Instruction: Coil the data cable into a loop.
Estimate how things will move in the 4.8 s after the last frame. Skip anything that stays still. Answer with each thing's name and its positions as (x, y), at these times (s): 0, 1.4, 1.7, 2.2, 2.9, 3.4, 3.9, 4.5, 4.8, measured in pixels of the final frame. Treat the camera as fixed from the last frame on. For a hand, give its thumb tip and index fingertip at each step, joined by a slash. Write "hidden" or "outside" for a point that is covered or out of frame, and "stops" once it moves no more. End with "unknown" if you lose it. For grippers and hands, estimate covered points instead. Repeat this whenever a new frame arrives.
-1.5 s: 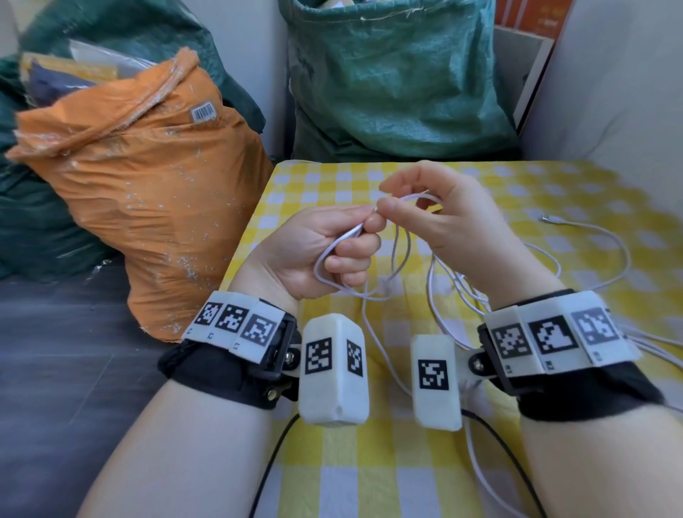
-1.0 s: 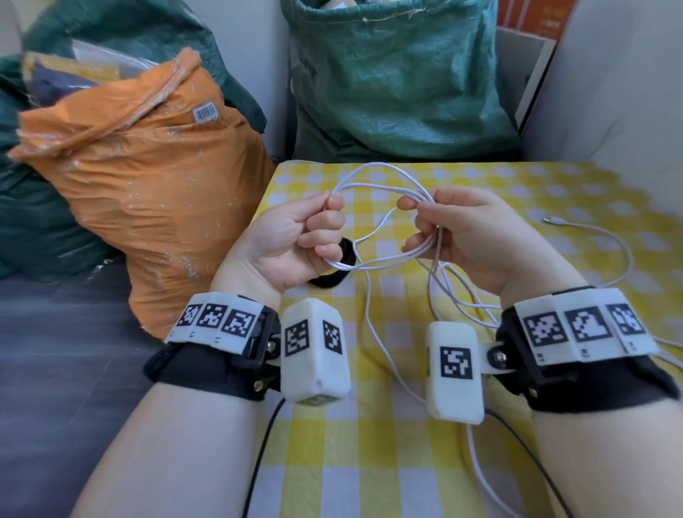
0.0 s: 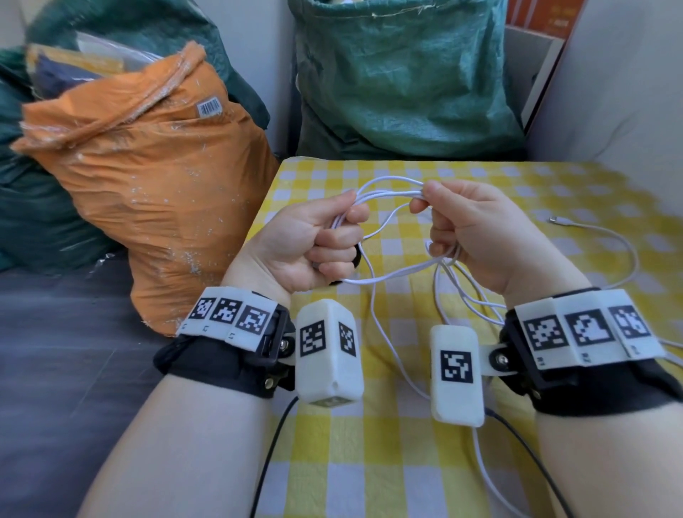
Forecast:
white data cable: (390, 233) (359, 225) (380, 214) (399, 218) (408, 232) (409, 225) (405, 231) (396, 223) (368, 218)
left hand: (357, 193)/(355, 217) (367, 197)/(379, 207) (363, 191)/(371, 214) (347, 175)/(332, 202) (359, 186)/(350, 212) (349, 195)/(358, 219) (356, 197)/(355, 223) (324, 187)/(313, 206) (294, 188)/(281, 202)
right hand: (423, 186)/(410, 210) (371, 252)/(391, 234) (392, 232)/(416, 221) (440, 157)/(435, 199) (414, 189)/(421, 200) (438, 175)/(427, 189) (457, 157)/(441, 194) (444, 188)/(439, 202) (454, 204)/(461, 205)

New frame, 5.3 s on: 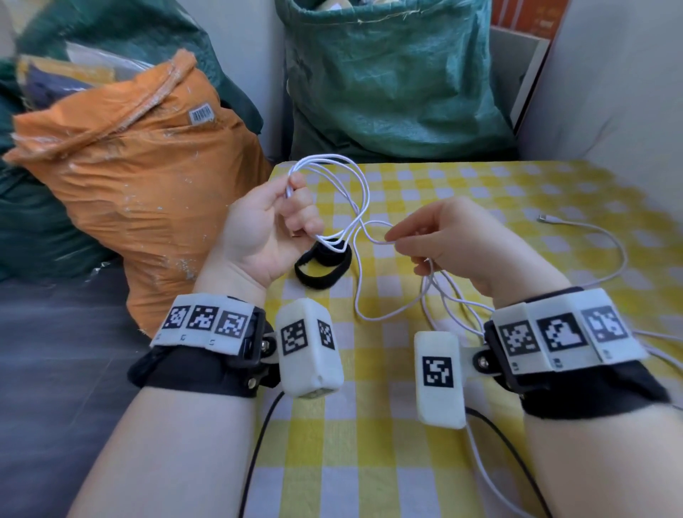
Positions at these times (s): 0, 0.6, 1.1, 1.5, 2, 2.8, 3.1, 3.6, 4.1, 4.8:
white data cable: (352, 217) (347, 225) (351, 225) (373, 248) (381, 243) (378, 233) (358, 224) (287, 202) (325, 205) (364, 238)
left hand: (296, 180)/(296, 185) (335, 180)/(348, 204) (315, 189)/(327, 204) (352, 209)/(359, 226) (338, 197)/(332, 218) (338, 198)/(331, 224) (303, 194)/(295, 209) (231, 201)/(215, 211) (299, 179)/(304, 186) (330, 201)/(334, 216)
right hand: (397, 244)/(386, 242) (357, 252)/(367, 219) (384, 210)/(387, 215) (381, 206)/(384, 210) (391, 220)/(395, 237) (410, 195)/(401, 216) (409, 201)/(407, 219) (459, 195)/(467, 204) (387, 260)/(373, 253) (413, 195)/(433, 191)

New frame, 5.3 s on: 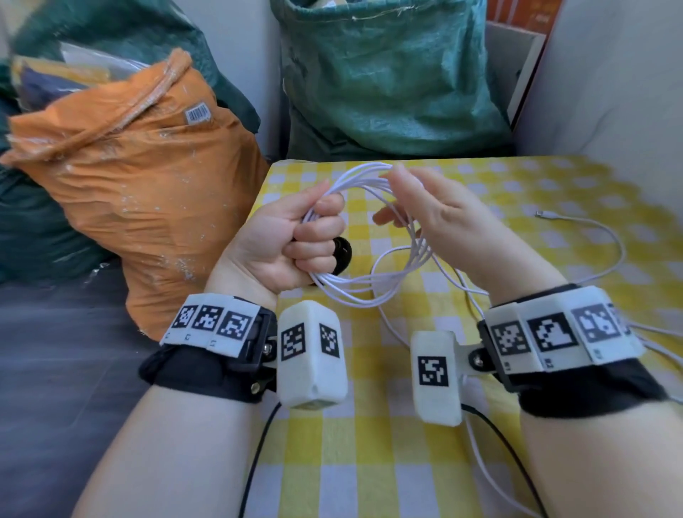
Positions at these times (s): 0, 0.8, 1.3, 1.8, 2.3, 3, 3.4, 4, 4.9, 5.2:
white data cable: (371, 237) (319, 204) (292, 192) (331, 202) (349, 224) (361, 223) (333, 205) (339, 206) (367, 230) (369, 216)
left hand: (333, 185)/(327, 208) (269, 183)/(269, 200) (222, 174)/(226, 188) (319, 174)/(327, 189) (356, 195)/(363, 215) (320, 164)/(319, 198) (274, 156)/(281, 182) (285, 155)/(290, 184) (311, 167)/(312, 196) (312, 172)/(313, 198)
right hand: (388, 172)/(372, 196) (418, 181)/(422, 204) (452, 199)/(436, 199) (363, 265)/(366, 252) (349, 248)/(369, 221) (373, 221)/(400, 204) (407, 233)/(414, 239) (457, 214)/(448, 182) (386, 205)/(393, 228) (411, 171)/(392, 189)

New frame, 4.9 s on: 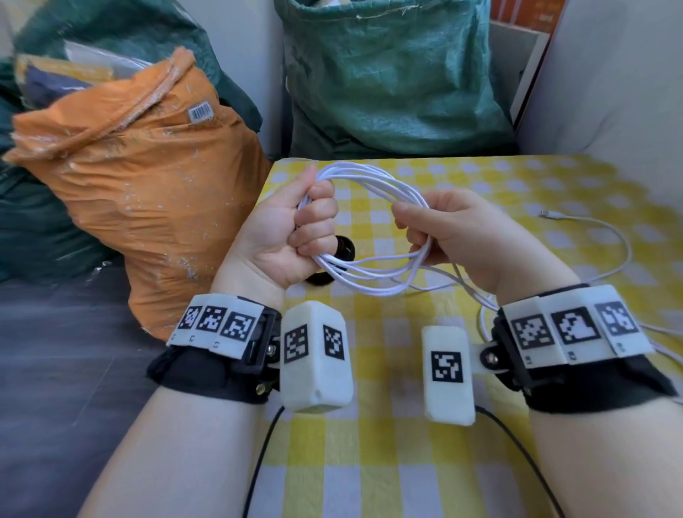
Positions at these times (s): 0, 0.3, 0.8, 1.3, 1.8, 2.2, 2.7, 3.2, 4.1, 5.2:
white data cable: (371, 229) (374, 214) (394, 254) (389, 242) (400, 278) (382, 261) (427, 295) (413, 269) (452, 293) (494, 445)
left hand: (316, 166)/(318, 194) (317, 170)/(319, 196) (366, 203)/(383, 225) (323, 175)/(329, 206) (299, 234)/(320, 270) (271, 234)/(291, 271) (329, 266)/(356, 319) (317, 225)/(325, 278) (410, 280)/(415, 291) (528, 320)/(552, 334)
right hand: (391, 204)/(398, 227) (416, 170)/(397, 187) (405, 196)/(399, 220) (406, 202)/(416, 229) (469, 211)/(459, 256) (456, 217)/(438, 267) (505, 225)/(521, 267) (478, 188)/(496, 246) (507, 190)/(512, 248) (531, 115)/(471, 334)

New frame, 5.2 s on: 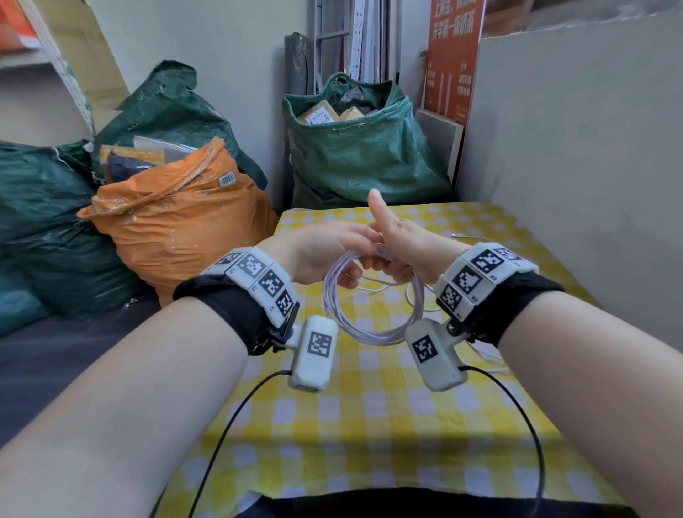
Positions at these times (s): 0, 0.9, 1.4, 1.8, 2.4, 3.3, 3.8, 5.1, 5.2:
white data cable: (374, 297) (373, 265) (369, 283) (346, 273) (320, 258) (356, 277) (359, 247) (357, 237) (358, 238)
left hand: (379, 251)/(390, 256) (348, 220)/(348, 223) (359, 269)/(367, 266) (351, 250)/(345, 254) (305, 238)/(308, 242) (364, 251)/(354, 251) (337, 199)/(331, 226) (325, 185)/(315, 219) (325, 189)/(317, 221)
right hand: (366, 189)/(365, 260) (373, 225)/(381, 248) (352, 246)/(370, 262) (366, 257)/(381, 267) (410, 241)/(399, 245) (346, 236)/(368, 250) (369, 217)/(384, 231) (369, 234)/(373, 248) (371, 233)/(375, 250)

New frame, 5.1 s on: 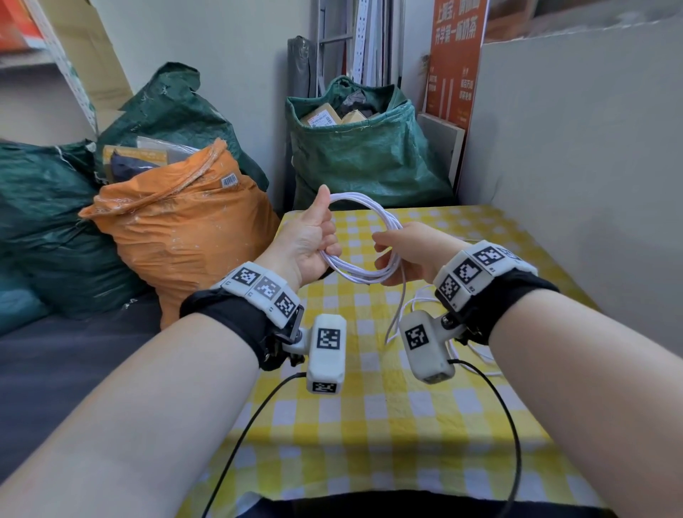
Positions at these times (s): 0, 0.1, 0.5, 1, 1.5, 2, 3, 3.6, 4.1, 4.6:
white data cable: (360, 239) (360, 240) (356, 239) (365, 237) (355, 237) (356, 232) (359, 223) (367, 221) (363, 231) (368, 271)
left hand: (328, 187)/(318, 221) (328, 191)/(320, 222) (350, 247)/(350, 266) (343, 279)/(346, 276) (319, 243)/(328, 246) (304, 200)/(348, 240) (351, 241)/(351, 243) (359, 240)/(353, 236) (348, 193)/(325, 222) (356, 252)/(369, 236)
right hand: (371, 236)/(375, 250) (374, 235)/(378, 252) (380, 226)/(381, 244) (389, 222)/(388, 242) (377, 223)/(378, 242) (381, 220)/(377, 240) (368, 215)/(377, 235) (395, 209)/(387, 220) (382, 209)/(382, 218) (362, 239)/(368, 244)

